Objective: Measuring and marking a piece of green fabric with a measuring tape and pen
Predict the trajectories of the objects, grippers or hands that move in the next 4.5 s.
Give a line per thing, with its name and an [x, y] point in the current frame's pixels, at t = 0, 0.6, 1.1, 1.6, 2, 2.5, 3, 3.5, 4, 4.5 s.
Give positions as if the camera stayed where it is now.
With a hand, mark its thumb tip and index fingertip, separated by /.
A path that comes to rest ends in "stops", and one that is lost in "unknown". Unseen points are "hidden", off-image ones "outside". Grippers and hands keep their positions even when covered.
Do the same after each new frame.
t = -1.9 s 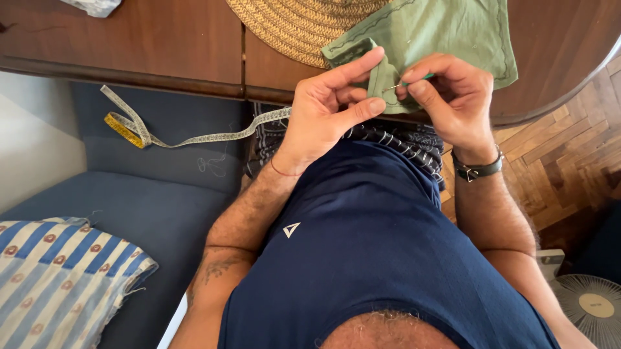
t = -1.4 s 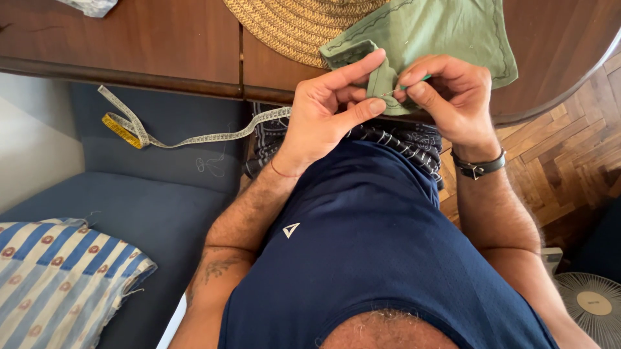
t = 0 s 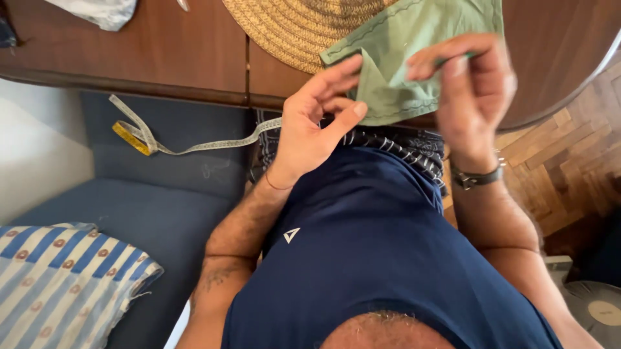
green fabric pouch: [427, 50] [430, 53] [425, 62] [423, 61] [421, 62] stops
green-handled seam ripper: [444, 61] [420, 95] [428, 82] [430, 87] [408, 102] [390, 112] [388, 114] [388, 96] [380, 97] [377, 101]
left hand: [365, 105]/[356, 61] [362, 92]/[337, 70] [362, 115]/[344, 101] [355, 121]/[344, 89] [347, 114]/[337, 91] [344, 106]/[326, 92] [344, 106]/[326, 94] [356, 110]/[337, 90] [358, 110]/[337, 97] [356, 106]/[330, 104]
right hand: [457, 55]/[443, 52] [423, 96]/[415, 92] [431, 85]/[423, 78] [434, 87]/[423, 80] [399, 95]/[397, 96] [386, 104]/[388, 110] [383, 105]/[383, 109] [387, 99]/[385, 89] [380, 98]/[370, 84] [380, 99]/[374, 90]

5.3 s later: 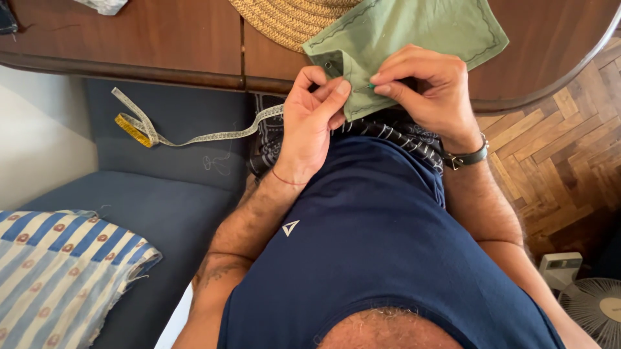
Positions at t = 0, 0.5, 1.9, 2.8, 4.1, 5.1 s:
green fabric pouch: [409, 39] [409, 39] [405, 48] [404, 51] [401, 52] [393, 53]
green-handled seam ripper: [375, 86] [375, 81] [378, 90] [394, 75] [383, 28] [363, 77]
left hand: [345, 87]/[322, 86] [344, 84]/[319, 83] [361, 98]/[329, 87] [343, 89]/[322, 77] [324, 65]/[305, 60] [317, 61]/[295, 64]
right hand: [371, 83]/[375, 83] [374, 78]/[376, 75] [375, 87]/[381, 88] [386, 74]/[389, 70] [377, 26]/[379, 24] [351, 77]/[358, 75]

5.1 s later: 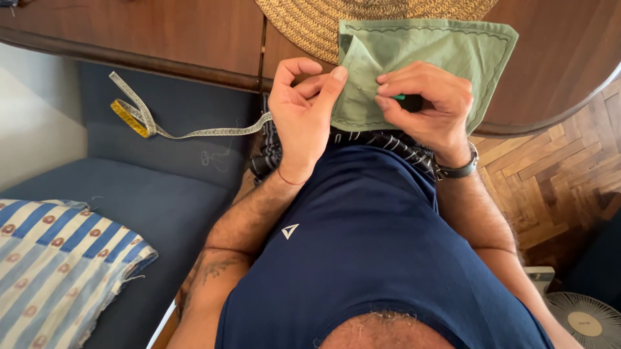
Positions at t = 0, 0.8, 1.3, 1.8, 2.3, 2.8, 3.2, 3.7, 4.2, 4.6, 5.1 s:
green-handled seam ripper: [386, 94] [383, 93] [377, 86] [376, 87] [399, 79] [390, 84] [385, 84] [377, 85] [378, 84] [398, 81] [403, 46]
left hand: [341, 74]/[318, 74] [344, 77]/[322, 76] [357, 93]/[328, 75] [364, 95]/[333, 80] [350, 86]/[337, 67] [345, 80]/[328, 73] [344, 81]/[327, 73] [360, 90]/[335, 75] [368, 92]/[340, 79] [359, 88]/[347, 67] [345, 46]/[353, 44]
right hand: [374, 93]/[382, 92] [371, 92]/[378, 90] [374, 87]/[382, 85] [370, 90]/[378, 86] [386, 81]/[392, 78] [378, 83]/[386, 81] [375, 84]/[384, 81] [376, 87]/[383, 84] [374, 88]/[382, 83] [390, 77]/[397, 73] [393, 45]/[399, 40]

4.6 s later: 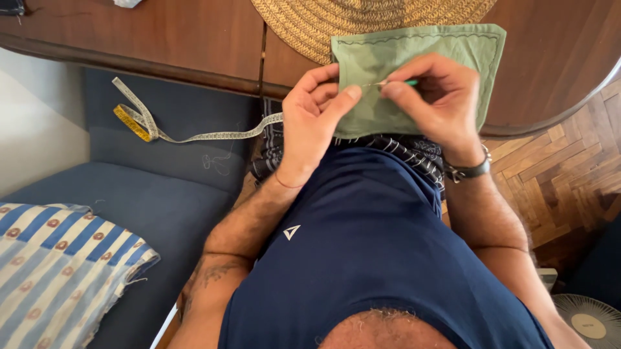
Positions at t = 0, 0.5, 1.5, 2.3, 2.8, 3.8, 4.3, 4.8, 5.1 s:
green-handled seam ripper: [396, 83] [401, 49] [380, 61] [383, 62] [382, 66] [364, 71] [370, 66] [366, 70] [384, 69]
left hand: [357, 91]/[346, 70] [344, 50]/[351, 47] [337, 64]/[345, 56] [334, 65]/[341, 46] [335, 67]/[342, 48] [356, 78]/[336, 34] [355, 76]/[320, 47] [359, 79]/[329, 54] [355, 76]/[343, 52]
right hand: [387, 80]/[394, 76] [390, 49]/[396, 43] [370, 63]/[374, 55] [371, 62]/[372, 56] [370, 65]/[371, 60] [361, 71]/[361, 56] [367, 67]/[366, 52] [363, 73]/[370, 69] [375, 68]/[382, 63]

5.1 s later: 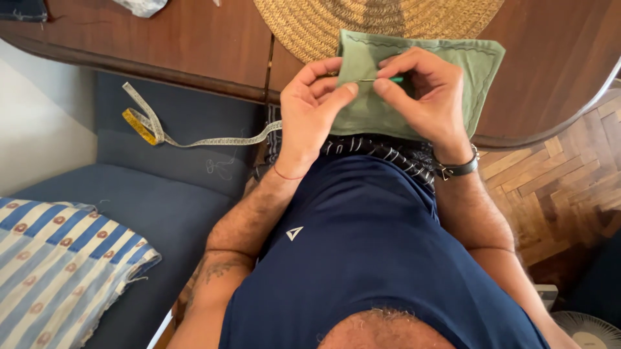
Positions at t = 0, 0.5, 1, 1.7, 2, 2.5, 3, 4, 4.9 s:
green-handled seam ripper: [384, 80] [390, 69] [387, 71] [379, 72] [377, 71] [408, 53] [389, 56] [378, 65] [546, 15]
left hand: [357, 86]/[346, 63] [344, 69]/[348, 59] [344, 69]/[347, 58] [361, 80]/[341, 60] [360, 79]/[341, 60] [344, 64]/[351, 65] [339, 67]/[348, 54] [361, 73]/[364, 66] [338, 63]/[351, 65]
right hand: [376, 78]/[382, 74] [383, 67]/[388, 65] [379, 69]/[385, 68] [376, 71]/[381, 69] [376, 70]/[382, 68] [399, 51]/[403, 48] [383, 55]/[385, 50] [374, 65]/[378, 61] [524, 11]/[527, 10]

